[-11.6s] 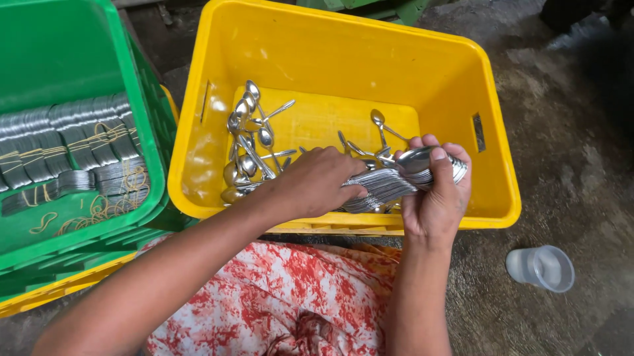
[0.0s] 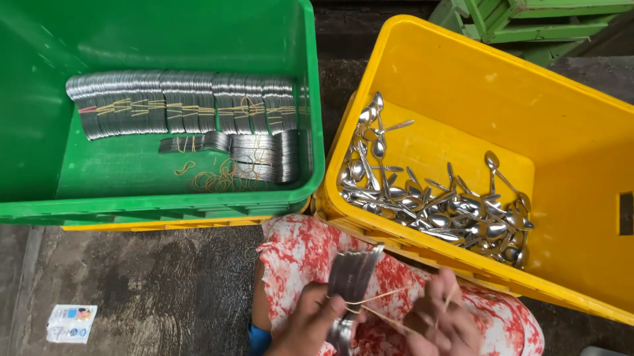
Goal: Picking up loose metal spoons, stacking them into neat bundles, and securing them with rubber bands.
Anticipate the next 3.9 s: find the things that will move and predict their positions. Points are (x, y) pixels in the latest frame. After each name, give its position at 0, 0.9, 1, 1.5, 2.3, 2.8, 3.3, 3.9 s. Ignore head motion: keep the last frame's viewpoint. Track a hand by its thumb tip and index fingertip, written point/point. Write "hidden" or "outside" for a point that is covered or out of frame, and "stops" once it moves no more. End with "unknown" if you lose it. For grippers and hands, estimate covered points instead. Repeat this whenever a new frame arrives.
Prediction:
stacked bundle of metal spoons: (347, 297) (355, 338) (355, 340) (336, 307) (321, 301) (305, 282) (326, 301) outside
tan rubber band: (381, 302) (343, 341) (340, 343) (332, 311) (338, 296) (325, 270) (343, 300) outside
left hand: (340, 300)/(356, 304) (342, 353)/(336, 343) (330, 350)/(338, 347) (338, 320)/(341, 326) (331, 315)/(333, 314) (311, 291)/(305, 271) (331, 312)/(323, 285) outside
right hand: (438, 306)/(441, 300) (372, 304)/(356, 326) (380, 313)/(365, 325) outside/(352, 322) (366, 278)/(361, 253) (321, 283)/(314, 258) (331, 318)/(325, 289) outside

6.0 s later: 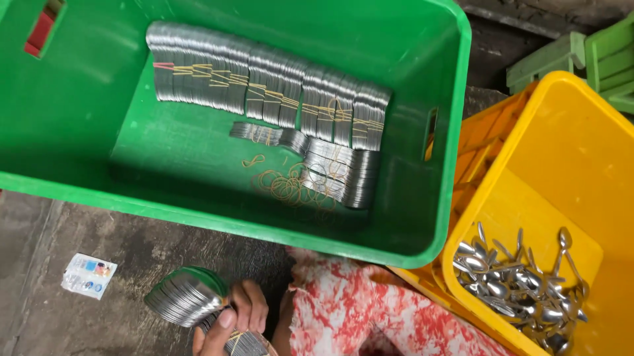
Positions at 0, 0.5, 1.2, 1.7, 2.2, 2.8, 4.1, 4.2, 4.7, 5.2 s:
stacked bundle of metal spoons: (210, 318) (87, 308) (172, 154) (245, 117) (262, 143) (258, 119) (265, 145) (266, 146) (263, 149) (266, 159)
tan rubber band: (236, 341) (227, 290) (215, 213) hidden hidden hidden hidden hidden hidden (252, 155)
left hand: (234, 314)/(240, 321) (96, 300)/(121, 310) (230, 162)/(243, 176) (253, 123)/(248, 114) (254, 145)/(244, 147) (246, 116)/(240, 117) (284, 157)/(258, 149) (285, 159)/(262, 153) (264, 151)/(255, 144) (270, 124)/(252, 126)

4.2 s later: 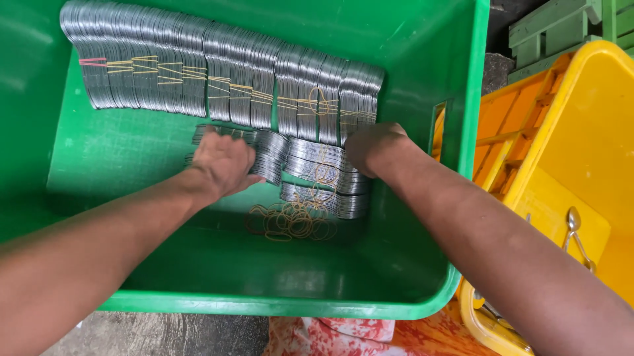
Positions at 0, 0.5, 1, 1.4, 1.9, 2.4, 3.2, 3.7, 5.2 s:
stacked bundle of metal spoons: (239, 161) (236, 162) (244, 173) stops
small handful of metal spoons: (574, 226) (574, 226) (574, 226) (574, 226) (574, 226) (574, 226) (552, 231) (516, 236) (487, 171)
left hand: (263, 180)/(233, 174) (237, 169)/(224, 159) (240, 135)/(217, 140) (254, 137)/(254, 135) (265, 191)/(262, 154) (294, 192)/(281, 170) (236, 204)/(234, 197) outside/(509, 355) outside
right hand: (374, 164)/(369, 163) (376, 175)/(374, 170) (359, 196)/(370, 169) (351, 176)/(360, 172) (451, 223)/(439, 209) (575, 346)/(571, 325) (595, 254)/(604, 243) (573, 266)/(575, 274) (538, 178)/(537, 175)

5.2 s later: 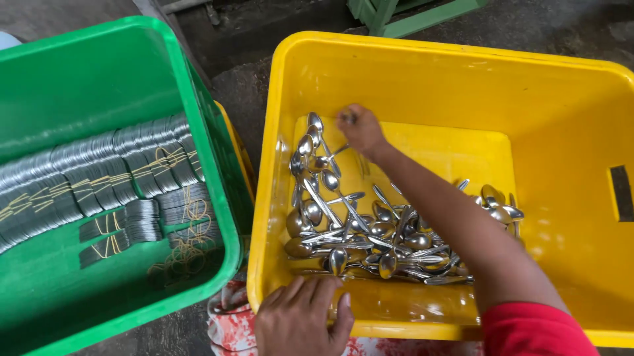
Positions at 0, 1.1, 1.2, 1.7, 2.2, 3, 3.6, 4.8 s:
small handful of metal spoons: (354, 131) (357, 142) (354, 142) (347, 141) (319, 139) (342, 116) (325, 127) (356, 148)
left hand: (342, 296)/(334, 287) (290, 346)/(264, 329) outside/(232, 349) outside (279, 141)/(265, 114) (271, 144)/(265, 94) stops
right hand: (340, 123)/(339, 121) (326, 143)/(331, 141) (327, 145)/(329, 142) (330, 128)/(329, 133) (298, 148)/(307, 144) (328, 109)/(330, 100) (308, 123)/(307, 113) (339, 151)/(340, 152)

